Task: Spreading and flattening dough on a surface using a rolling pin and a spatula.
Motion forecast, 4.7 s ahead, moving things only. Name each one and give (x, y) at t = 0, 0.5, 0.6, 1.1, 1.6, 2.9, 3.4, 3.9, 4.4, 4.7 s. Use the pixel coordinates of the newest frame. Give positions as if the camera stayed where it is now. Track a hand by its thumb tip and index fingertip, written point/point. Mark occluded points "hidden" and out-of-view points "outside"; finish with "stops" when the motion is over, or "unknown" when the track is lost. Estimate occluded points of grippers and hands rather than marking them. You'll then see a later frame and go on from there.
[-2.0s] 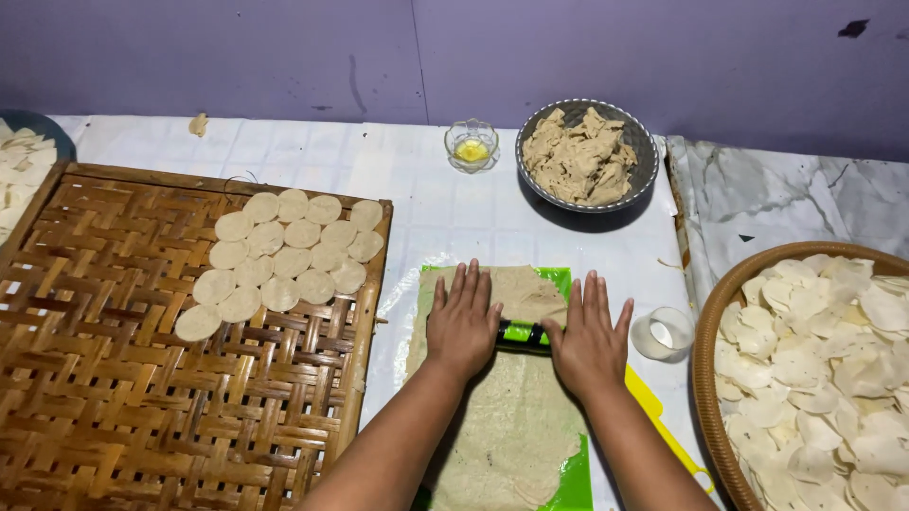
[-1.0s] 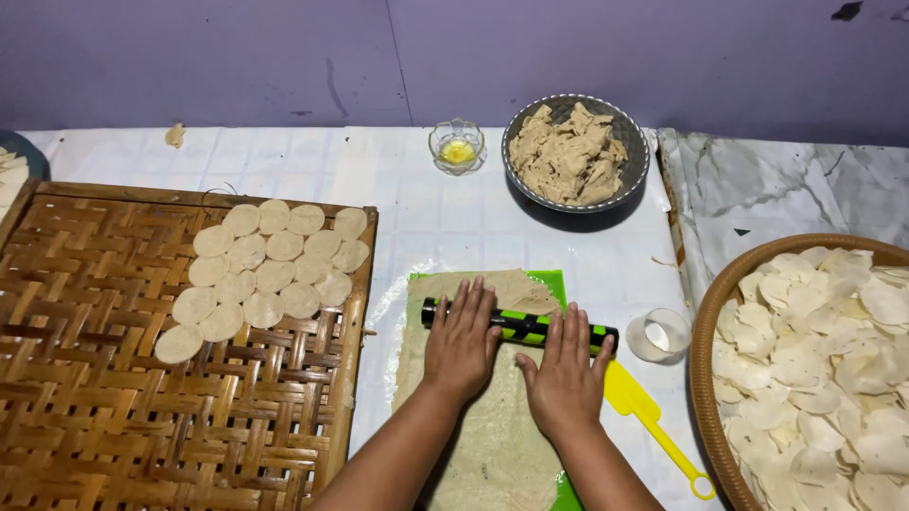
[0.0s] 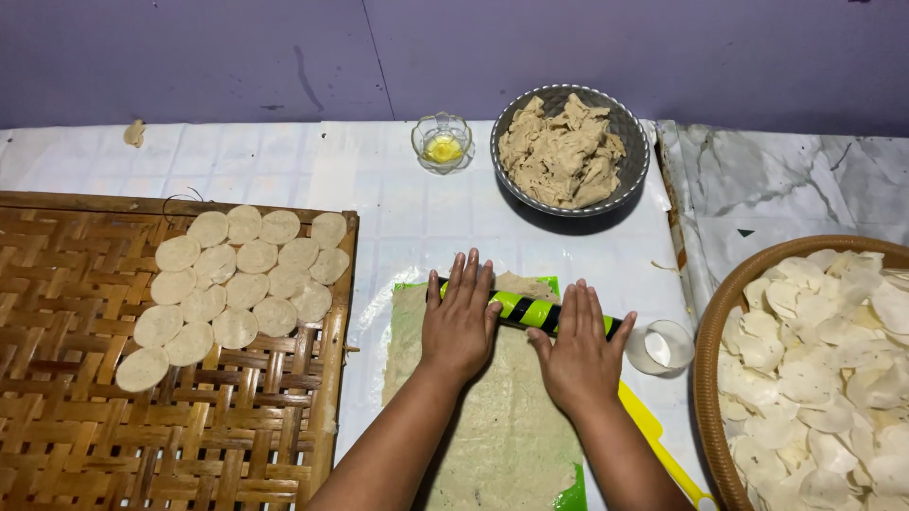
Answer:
green and black striped rolling pin: (527, 311) (530, 274) (532, 277) (509, 336) (507, 291) (510, 458) outside outside outside outside
left hand: (500, 302)/(489, 263) (517, 230)/(490, 209) (517, 247)/(499, 218) (451, 342)/(463, 306) (476, 248)/(464, 222) (473, 388)/(451, 345) outside/(452, 452) (453, 485)/(444, 429) outside outside
right hand: (533, 326)/(571, 293) (545, 271)/(567, 254) (562, 302)/(566, 265) (541, 358)/(546, 320) (533, 253)/(557, 240) (542, 395)/(551, 353) outside/(555, 455) (549, 481)/(556, 428) outside outside

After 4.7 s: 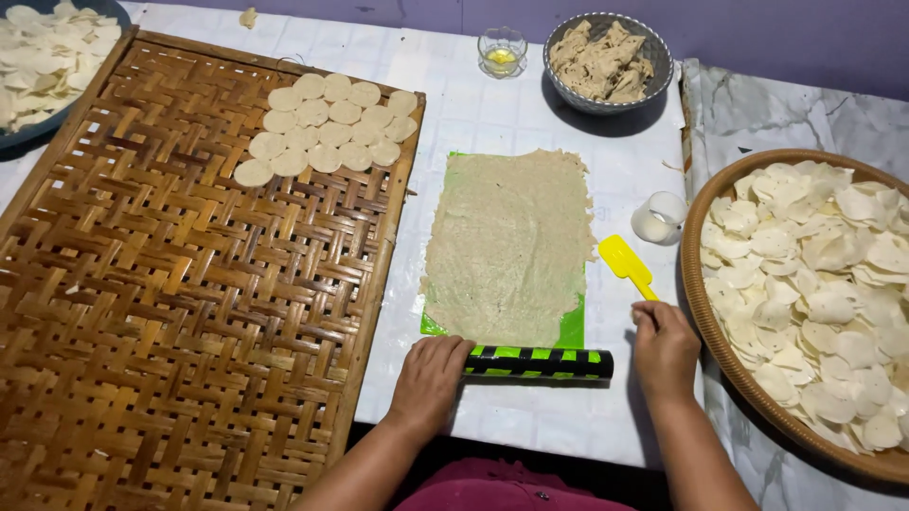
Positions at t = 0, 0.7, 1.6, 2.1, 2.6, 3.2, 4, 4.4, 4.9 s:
green and black striped rolling pin: (517, 362) (408, 277) (403, 279) (405, 277) (405, 287) (403, 281) (476, 332) (478, 318) (501, 323)
yellow plastic spatula: (636, 277) (573, 338) (502, 350) (546, 363) (520, 352) (670, 351) (673, 365) stops
small lump of trimmed dough: hidden hidden (472, 357) (490, 368) (457, 334) (445, 331) hidden hidden hidden
left hand: (453, 378)/(468, 338) (410, 332)/(391, 299) (384, 363)/(401, 312) (416, 352)/(409, 323) (455, 336)/(451, 326) (410, 339)/(372, 297) (422, 354)/(437, 316) (441, 314)/(438, 284) (440, 294)/(435, 264)
right hand: (642, 319)/(637, 309) (594, 357)/(590, 346) (517, 359)/(524, 355) (559, 376)/(571, 382) (531, 364)/(536, 370) (674, 382)/(687, 356) (508, 348)/(494, 318) (482, 333)/(502, 292) (528, 344)/(501, 304)

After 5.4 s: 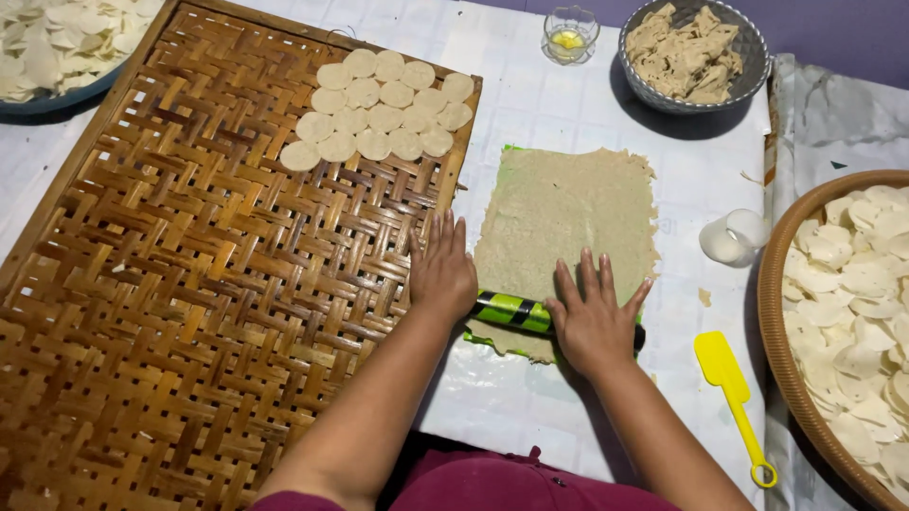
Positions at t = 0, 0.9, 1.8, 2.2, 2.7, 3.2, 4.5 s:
green and black striped rolling pin: (544, 319) (549, 352) (547, 313) (550, 323) (540, 365) (560, 326) (569, 320)
yellow plastic spatula: (733, 397) (733, 397) (733, 397) (733, 397) (733, 397) (733, 397) (634, 170)
left hand: (467, 255)/(455, 218) (461, 332)/(462, 292) (489, 288)/(487, 254) (507, 265)/(501, 229) (499, 349)/(491, 303) (499, 337)/(516, 291) (532, 327)/(529, 292)
right hand: (548, 298)/(563, 263) (566, 376)/(551, 337) (544, 317)/(565, 279) (591, 276)/(603, 249) (569, 369)/(588, 322) (610, 362)/(605, 312) (644, 193)/(648, 186)

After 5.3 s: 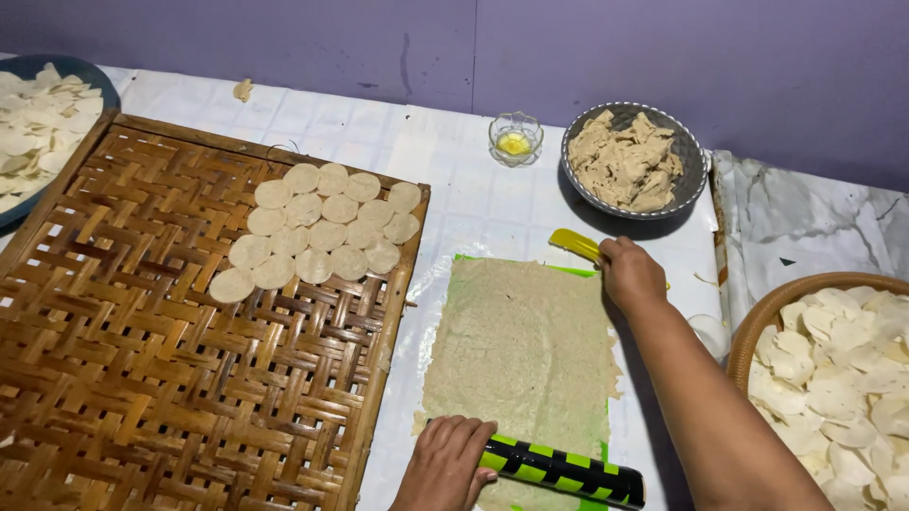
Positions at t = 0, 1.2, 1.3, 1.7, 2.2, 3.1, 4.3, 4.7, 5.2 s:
green and black striped rolling pin: (540, 464) (541, 464) (543, 462) (533, 437) (544, 437) (554, 475) (574, 438) (550, 504) (554, 485)
yellow plastic spatula: (591, 251) (613, 250) (628, 255) (683, 444) (636, 499) outside stops
thin strip of trimmed dough: (579, 260) (583, 260) (603, 268) (647, 465) (590, 484) hidden (587, 494) hidden hidden
left hand: (496, 471)/(491, 428) (498, 469)/(494, 424) (498, 469)/(493, 421) (505, 420)/(504, 380) (497, 413)/(499, 386) (528, 494)/(537, 446) (547, 397)/(539, 351) outside/(526, 465) (489, 481)/(506, 445)
right hand: (604, 260)/(604, 260) (610, 274)/(627, 260) (622, 285)/(639, 271) (672, 490)/(677, 465) outside/(630, 494) (634, 468)/(648, 435) (621, 401)/(647, 362) outside/(640, 490) outside/(622, 492)

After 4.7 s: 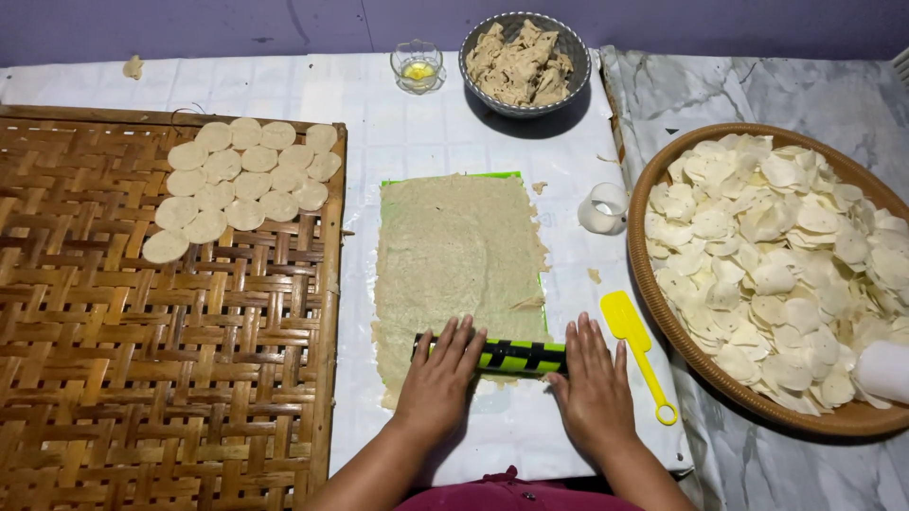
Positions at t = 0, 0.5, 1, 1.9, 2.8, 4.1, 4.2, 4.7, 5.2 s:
green and black striped rolling pin: (504, 355) (505, 337) (508, 290) (511, 308) (504, 383) (488, 252) (490, 255) (480, 215) (481, 202)
left hand: (468, 376)/(479, 328) (451, 348)/(459, 314) (480, 258)/(468, 232) (469, 256)/(456, 226) (454, 398)/(457, 362) (449, 251)/(429, 220) (449, 271)/(431, 239) (454, 186)/(432, 167) (453, 190)/(435, 169)
right hand: (550, 372)/(572, 324) (565, 368)/(558, 328) (539, 261)/(553, 234) (548, 255)/(561, 226) (562, 410)/(558, 363) (519, 255)/(536, 223) (511, 275)/(535, 238) (504, 190)/(519, 173) (498, 194)/(523, 173)

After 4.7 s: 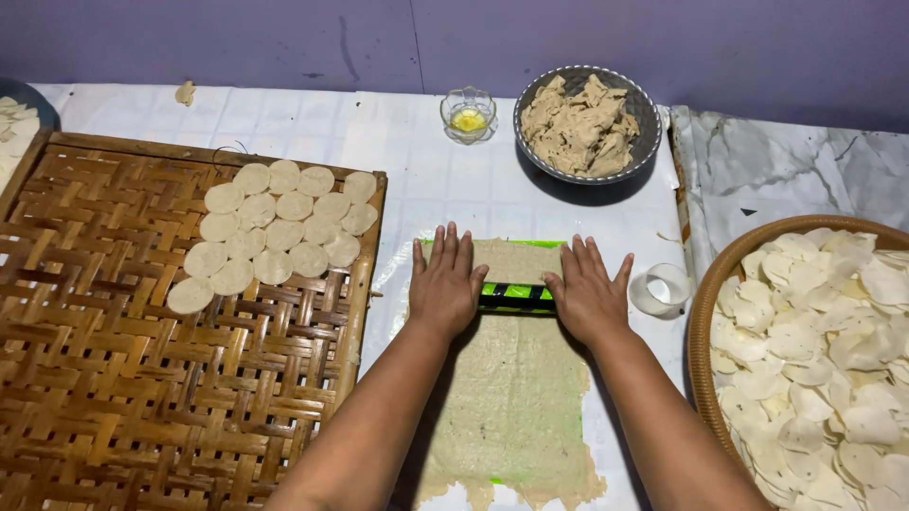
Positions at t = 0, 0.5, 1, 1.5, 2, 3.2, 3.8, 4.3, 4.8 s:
green and black striped rolling pin: (516, 297) (519, 283) (520, 267) (522, 238) (532, 235) (505, 242) (484, 278) (486, 244) (471, 247)
left hand: (488, 266)/(467, 237) (487, 270)/(470, 240) (490, 281)/(477, 244) (514, 234)/(482, 202) (484, 252)/(485, 210) (385, 184)/(371, 162) (439, 263)/(424, 232) (452, 186)/(429, 168) (501, 327)/(513, 288)
right hand: (546, 272)/(565, 248) (539, 276)/(569, 249) (538, 291)/(569, 255) (545, 228)/(563, 212) (583, 259)/(578, 223) (531, 260)/(523, 225) (476, 289)/(494, 251) (571, 182)/(545, 163) (532, 285)/(530, 243)

